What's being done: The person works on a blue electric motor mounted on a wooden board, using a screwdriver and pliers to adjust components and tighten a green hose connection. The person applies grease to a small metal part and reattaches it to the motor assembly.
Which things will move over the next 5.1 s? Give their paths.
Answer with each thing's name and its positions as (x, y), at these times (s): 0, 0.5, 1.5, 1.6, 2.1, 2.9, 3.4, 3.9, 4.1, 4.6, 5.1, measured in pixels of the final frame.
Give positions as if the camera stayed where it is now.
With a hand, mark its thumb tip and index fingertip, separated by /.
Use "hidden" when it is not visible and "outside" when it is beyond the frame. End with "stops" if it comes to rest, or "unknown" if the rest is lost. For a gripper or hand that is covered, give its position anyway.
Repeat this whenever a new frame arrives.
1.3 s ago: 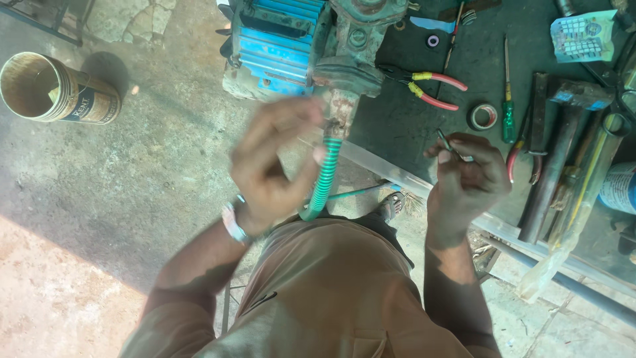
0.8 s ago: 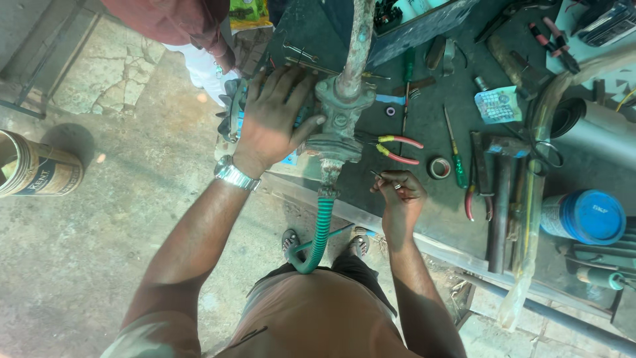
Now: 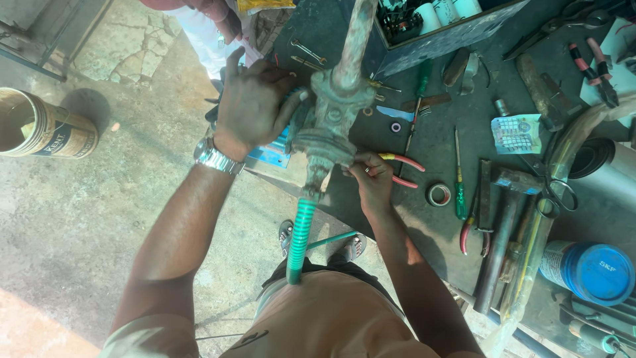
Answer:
blue electric motor with metal pump head: (296, 119) (305, 98) (307, 92) (308, 91) (308, 92) (307, 91) (308, 91) stops
green ribbed hose: (297, 251) (303, 211) (312, 198) (312, 197) (313, 199) (313, 197) stops
small metal bolt: (345, 167) (344, 137) hidden hidden hidden hidden hidden hidden hidden hidden hidden
left hand: (302, 94)/(294, 84) (314, 63)/(301, 68) (322, 57)/(308, 56) (320, 56)/(307, 56) (323, 57)/(307, 58) (322, 56)/(306, 55) (320, 57)/(310, 49) (322, 55)/(312, 44) (323, 56)/(311, 51) (325, 54)/(310, 55) (322, 54)/(306, 54)
right hand: (350, 165)/(350, 159) (348, 142)/(348, 135) (341, 135)/(343, 132) (341, 136)/(343, 132) (343, 134)/(343, 133) (340, 139)/(344, 134) (342, 136)/(341, 133) (342, 134)/(343, 133) (341, 133)/(340, 127) (359, 131)/(363, 121) (349, 120)/(356, 110)

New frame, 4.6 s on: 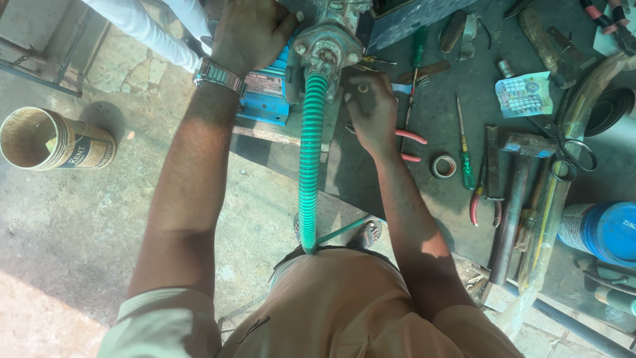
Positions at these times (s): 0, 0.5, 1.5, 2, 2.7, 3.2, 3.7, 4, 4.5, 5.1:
green ribbed hose: (309, 171) (308, 168) hidden hidden (319, 167) (328, 170) (323, 169) (321, 169) stops
right hand: (345, 97)/(348, 85) (331, 83)/(336, 72) (418, 119)/(421, 116) (328, 85)/(330, 72) (336, 102)/(336, 88) (338, 99)/(339, 75) (336, 98)/(335, 89) stops

